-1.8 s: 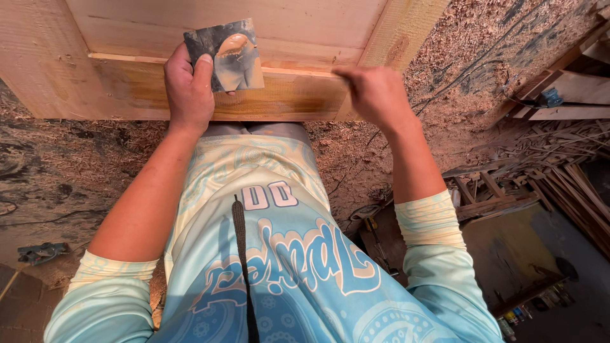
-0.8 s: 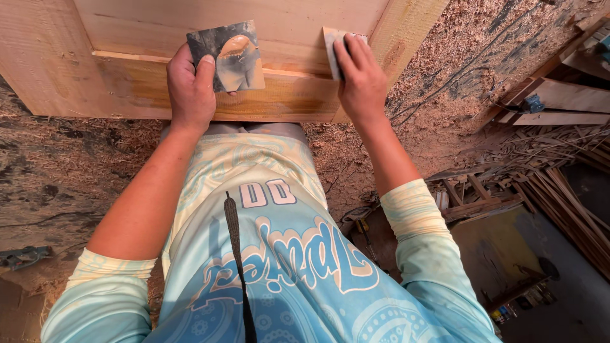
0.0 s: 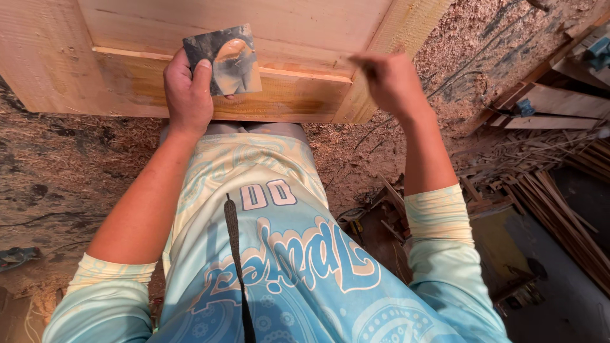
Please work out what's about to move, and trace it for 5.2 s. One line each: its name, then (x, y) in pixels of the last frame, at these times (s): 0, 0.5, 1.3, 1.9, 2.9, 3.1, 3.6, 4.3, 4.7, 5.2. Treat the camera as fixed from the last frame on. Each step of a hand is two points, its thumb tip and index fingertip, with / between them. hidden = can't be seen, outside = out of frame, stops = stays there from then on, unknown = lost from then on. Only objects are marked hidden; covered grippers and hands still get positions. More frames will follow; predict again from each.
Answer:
square metal scraper plate with a blob of tan putty: (224, 61) (295, 75) (268, 56) (253, 67) (250, 62) (232, 68) (173, 92) outside outside outside
metal putty scraper with black grip: (362, 63) (341, 106) (344, 85) (329, 90) (293, 105) (299, 83) (226, 99) (77, 77) (67, 83) (49, 31)
left hand: (208, 60)/(220, 58) (283, 72)/(294, 69) (250, 58)/(264, 56) (235, 69)/(249, 61) (229, 67)/(241, 56) (215, 74)/(228, 63) (153, 92)/(165, 87) outside outside outside
right hand: (363, 72)/(350, 63) (340, 115)/(348, 96) (350, 94)/(342, 74) (342, 96)/(330, 81) (302, 108)/(292, 92) (305, 103)/(301, 88) (248, 106)/(211, 97) (100, 95)/(51, 74) (103, 100)/(63, 77) (72, 43)/(6, 7)

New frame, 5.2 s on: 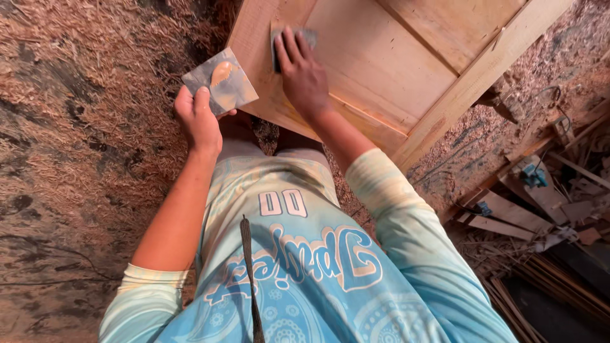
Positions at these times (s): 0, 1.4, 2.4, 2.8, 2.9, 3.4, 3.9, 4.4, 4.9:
square metal scraper plate with a blob of tan putty: (220, 83) (412, 163) (432, 171) (477, 174) (489, 178) (514, 178) (578, 128) outside outside
metal putty scraper with black grip: (291, 47) (423, 198) (456, 210) (485, 209) (493, 210) (531, 208) outside outside outside
left hand: (202, 86)/(211, 82) (409, 157)/(414, 155) (428, 166)/(432, 168) (475, 170)/(476, 170) (486, 176)/(487, 175) (512, 174)/(515, 174) (583, 120)/(582, 117) outside outside
right hand: (295, 57)/(281, 28) (419, 202)/(430, 193) (453, 214)/(461, 205) (484, 212)/(490, 203) (491, 214)/(496, 206) (530, 212)/(536, 204) outside outside outside

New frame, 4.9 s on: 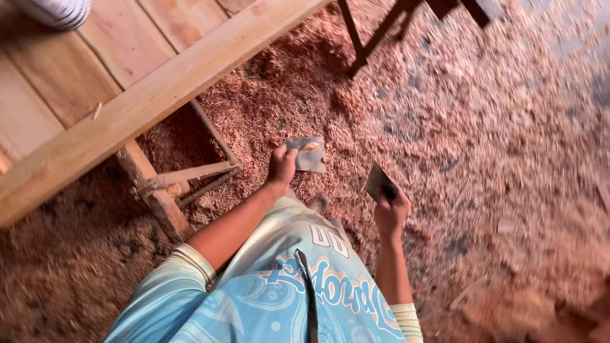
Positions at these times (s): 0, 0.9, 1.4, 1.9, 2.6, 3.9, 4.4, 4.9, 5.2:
square metal scraper plate with a blob of tan putty: (306, 154) (348, 38) (344, 6) outside outside outside outside outside outside
metal putty scraper with black grip: (379, 183) (420, 48) outside outside outside outside outside outside outside
left hand: (295, 150)/(301, 149) (336, 38)/(339, 39) (335, 1)/(338, 2) outside outside outside outside outside outside
right hand: (381, 189)/(382, 177) (422, 52)/(422, 44) outside outside outside outside outside outside outside

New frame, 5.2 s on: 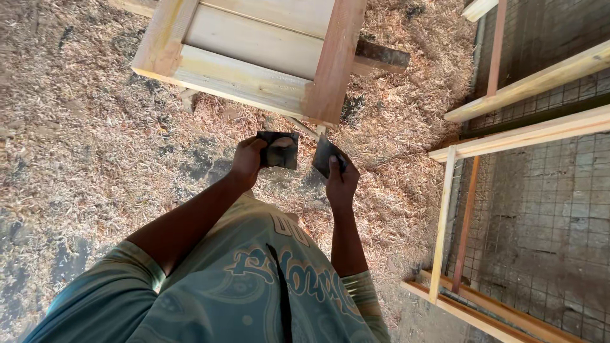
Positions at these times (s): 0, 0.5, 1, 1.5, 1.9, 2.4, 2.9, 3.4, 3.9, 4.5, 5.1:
square metal scraper plate with a blob of tan putty: (278, 151) (284, 158) (275, 151) (244, 120) (219, 83) (222, 56) (191, 30) (156, 54) (154, 37) (167, 44) (168, 34)
metal putty scraper with black grip: (328, 157) (331, 163) (319, 153) (286, 117) (249, 78) (228, 37) (212, 23) (192, 27) (199, 30) (205, 39) (218, 33)
left hand: (264, 142)/(272, 141) (271, 150)/(277, 150) (263, 143)/(270, 143) (231, 111)/(238, 113) (206, 80)/(215, 81) (212, 46)/(220, 51) (173, 25)/(177, 30) (136, 50)/(144, 51) (136, 35)/(145, 35) (147, 42)/(156, 42) (151, 32)/(159, 32)
right hand: (334, 157)/(334, 148) (336, 163)/(335, 155) (325, 152)/(324, 146) (286, 113)/(291, 106) (252, 79)/(250, 72) (238, 39)/(225, 33) (216, 25)/(210, 22) (196, 26)/(193, 27) (205, 27)/(202, 29) (212, 39)/(205, 37) (220, 35)/(214, 31)

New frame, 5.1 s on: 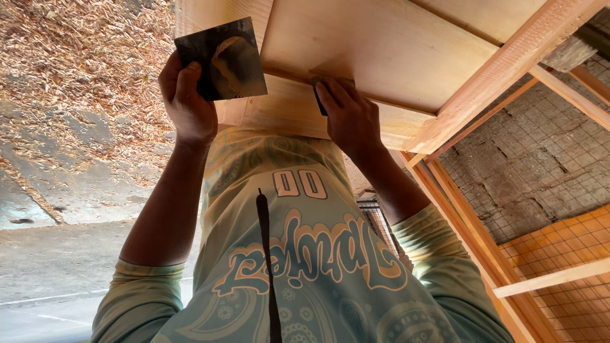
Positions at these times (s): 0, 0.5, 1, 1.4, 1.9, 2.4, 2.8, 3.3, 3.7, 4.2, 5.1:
square metal scraper plate with a blob of tan putty: (222, 60) (234, 66) (275, 80) (281, 82) (298, 84) (322, 90) (332, 93) (382, 96) (401, 97) (404, 115) (346, 77)
metal putty scraper with black grip: (328, 93) (358, 81) (351, 101) (369, 103) (399, 91) (384, 109) (400, 120) (432, 110) (414, 137) (427, 133) (408, 118)
left hand: (192, 68)/(203, 56) (206, 72)/(217, 61) (249, 81)/(258, 84) (257, 82)/(267, 82) (275, 85)/(285, 81) (301, 90)/(311, 87) (313, 91)/(322, 86) (366, 95)/(376, 90) (387, 95)/(400, 93) (398, 103)/(398, 106) (329, 77)/(339, 79)
right hand: (330, 98)/(318, 79) (359, 83)/(349, 74) (355, 103)/(343, 94) (378, 104)/(369, 89) (406, 91)/(392, 81) (393, 111)/(383, 108) (407, 119)/(400, 105) (437, 116)/(444, 99) (419, 135)/(422, 121) (427, 133)/(419, 126) (414, 116)/(401, 109)

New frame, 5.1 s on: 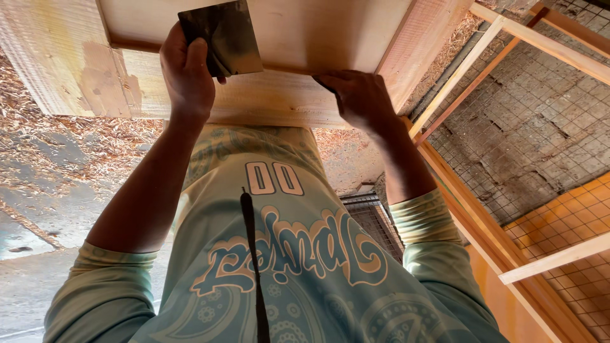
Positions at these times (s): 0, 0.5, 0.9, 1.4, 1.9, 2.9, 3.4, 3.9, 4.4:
square metal scraper plate with a blob of tan putty: (221, 39) (227, 37) (229, 54) (314, 61) (315, 52) (264, 46) (265, 70) (253, 127) (294, 175)
metal putty scraper with black grip: (326, 84) (347, 90) (375, 67) (359, 77) (346, 95) (350, 86) (360, 71) (350, 78) (332, 172)
left hand: (199, 40)/(211, 41) (205, 41)/(217, 41) (208, 57)/(220, 55) (296, 60)/(306, 63) (296, 47)/(302, 51) (246, 45)/(256, 47) (248, 73)/(257, 72) (241, 137)/(249, 132) (283, 182)/(284, 176)
right hand: (332, 81)/(316, 75) (359, 84)/(337, 75) (375, 69)/(364, 68) (361, 90)/(374, 71) (347, 102)/(336, 95) (352, 83)/(341, 79) (361, 72)/(356, 57) (355, 87)/(359, 80) (339, 180)/(336, 170)

